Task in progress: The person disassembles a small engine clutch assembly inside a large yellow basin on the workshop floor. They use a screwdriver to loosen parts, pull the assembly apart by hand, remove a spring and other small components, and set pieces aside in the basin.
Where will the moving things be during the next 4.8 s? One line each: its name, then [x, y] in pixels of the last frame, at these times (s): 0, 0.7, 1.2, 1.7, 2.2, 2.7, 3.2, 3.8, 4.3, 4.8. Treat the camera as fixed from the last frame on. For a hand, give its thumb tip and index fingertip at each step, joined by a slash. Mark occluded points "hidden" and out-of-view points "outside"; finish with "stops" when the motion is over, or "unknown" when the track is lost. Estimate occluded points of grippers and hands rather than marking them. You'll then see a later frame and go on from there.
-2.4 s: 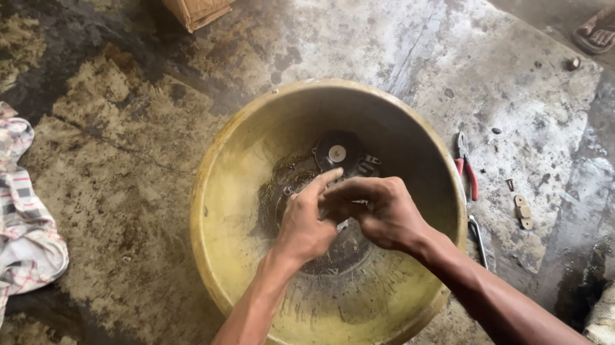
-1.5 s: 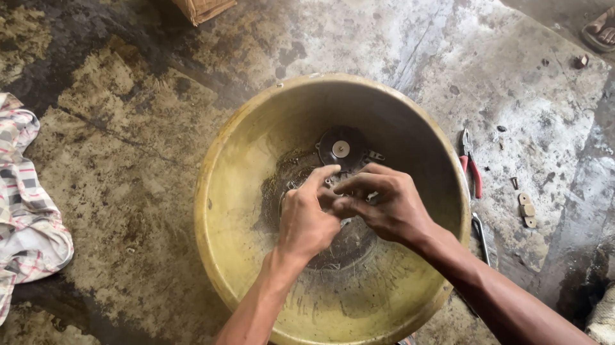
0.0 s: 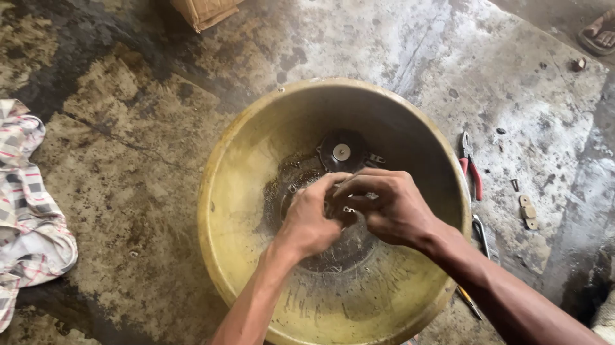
metal socket screwdriver: [340, 202] [376, 182] [363, 181] [318, 193] [318, 189] [315, 193] [316, 190] [312, 189] [310, 198] [310, 195]
left hand: [346, 212]/[349, 181] [343, 219]/[344, 201] [346, 237]/[333, 203] [302, 215]/[325, 201] [307, 202]/[318, 195] [313, 201]/[311, 168] [317, 196]/[306, 160] [314, 197]/[307, 158] [319, 203]/[309, 174] [317, 203]/[306, 157]
right hand: [344, 204]/[335, 197] [376, 190]/[369, 179] [367, 185]/[361, 169] [307, 195]/[333, 191] [305, 190]/[338, 191] [304, 205]/[296, 188] [313, 195]/[306, 184] [306, 203]/[295, 187] [310, 199]/[303, 188] [316, 201]/[293, 185]

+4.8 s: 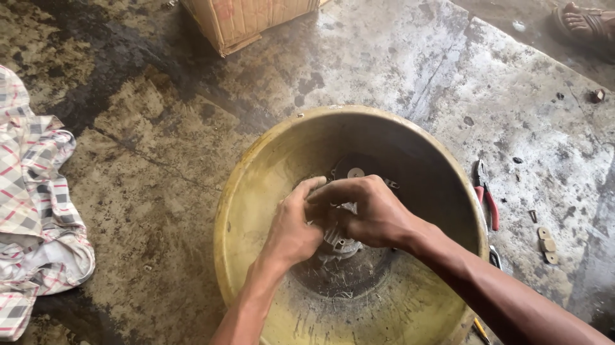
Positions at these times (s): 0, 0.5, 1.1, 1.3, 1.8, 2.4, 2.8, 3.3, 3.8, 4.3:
metal socket screwdriver: [325, 213] [324, 209] [325, 213] [325, 211] [327, 212] [336, 216] [393, 180] [353, 182] stops
left hand: [331, 220]/[321, 176] [326, 219]/[323, 190] [327, 220]/[320, 177] [332, 218]/[325, 189] [329, 216]/[331, 221] [338, 230]/[337, 218] [349, 255]/[350, 235] [332, 243]/[306, 203] [340, 261]/[302, 204] [338, 262]/[301, 199]
right hand: [331, 218]/[308, 202] [319, 218]/[312, 201] [329, 218]/[308, 210] [322, 222]/[317, 212] [337, 214]/[312, 218] [338, 217]/[331, 215] [396, 179]/[387, 172] [354, 183]/[356, 173] [347, 186]/[366, 184] [346, 190]/[339, 181]

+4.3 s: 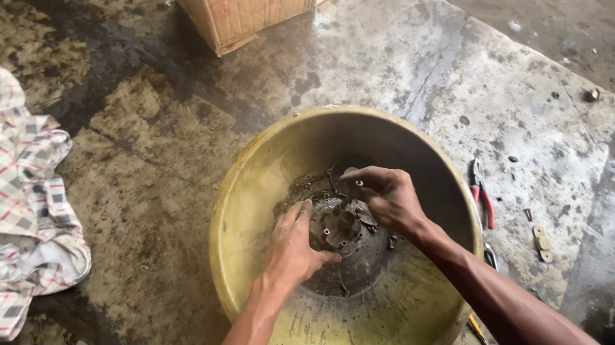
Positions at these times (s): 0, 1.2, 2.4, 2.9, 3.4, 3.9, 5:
right hand: [348, 193]/[342, 184] [347, 195]/[345, 185] [351, 187]/[343, 164] [347, 195]/[341, 176] [359, 188]/[346, 176] [357, 195]/[348, 182] [352, 194]/[344, 183]

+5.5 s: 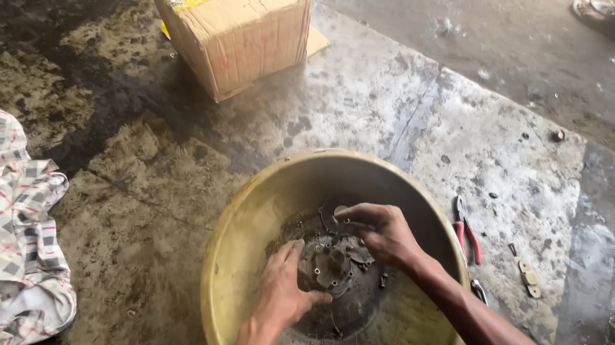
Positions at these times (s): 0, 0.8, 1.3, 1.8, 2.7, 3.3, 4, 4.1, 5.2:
metal socket screwdriver: [345, 226] [340, 226] [340, 229] [344, 226] [340, 231] [338, 221] [339, 228] [342, 224] [323, 240]
right hand: [343, 224]/[338, 211] [342, 230]/[330, 223] [336, 238]/[327, 219] [339, 229]/[336, 220] [335, 238]/[326, 222] [334, 236]/[327, 227] [335, 242]/[331, 235] [334, 235]/[330, 229] [336, 245]/[334, 240]

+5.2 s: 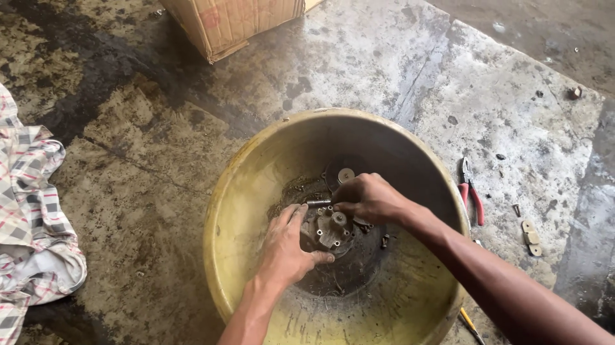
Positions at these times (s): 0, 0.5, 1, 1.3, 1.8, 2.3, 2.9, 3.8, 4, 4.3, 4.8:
metal socket screwdriver: [325, 203] [328, 203] [329, 203] [329, 201] [325, 204] [328, 192] [362, 194] [360, 197] [354, 200] [362, 195] [357, 204]
right hand: [338, 207]/[336, 203] [356, 209]/[345, 201] [358, 214]/[347, 207] [355, 208]/[351, 200] [347, 206]/[336, 201] [342, 200]/[334, 191] [361, 188]/[365, 194] [351, 198]/[353, 188] [356, 202]/[349, 191] [364, 200]/[370, 203] [366, 202]/[368, 204]

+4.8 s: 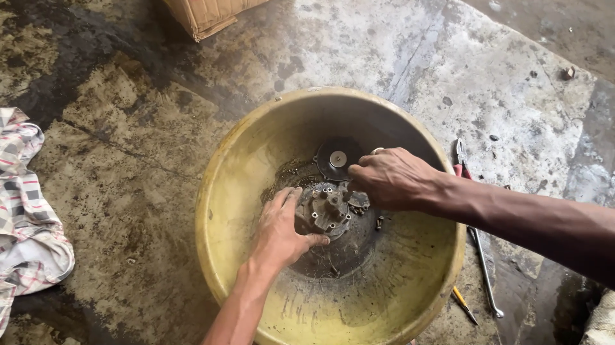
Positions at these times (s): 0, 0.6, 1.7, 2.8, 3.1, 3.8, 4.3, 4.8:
right hand: [361, 184]/[363, 186] [368, 182]/[352, 173] [351, 185]/[377, 191] [341, 181]/[374, 181] [360, 186]/[352, 177] [361, 181]/[356, 179] [354, 177]/[361, 178] [343, 181]/[374, 189]

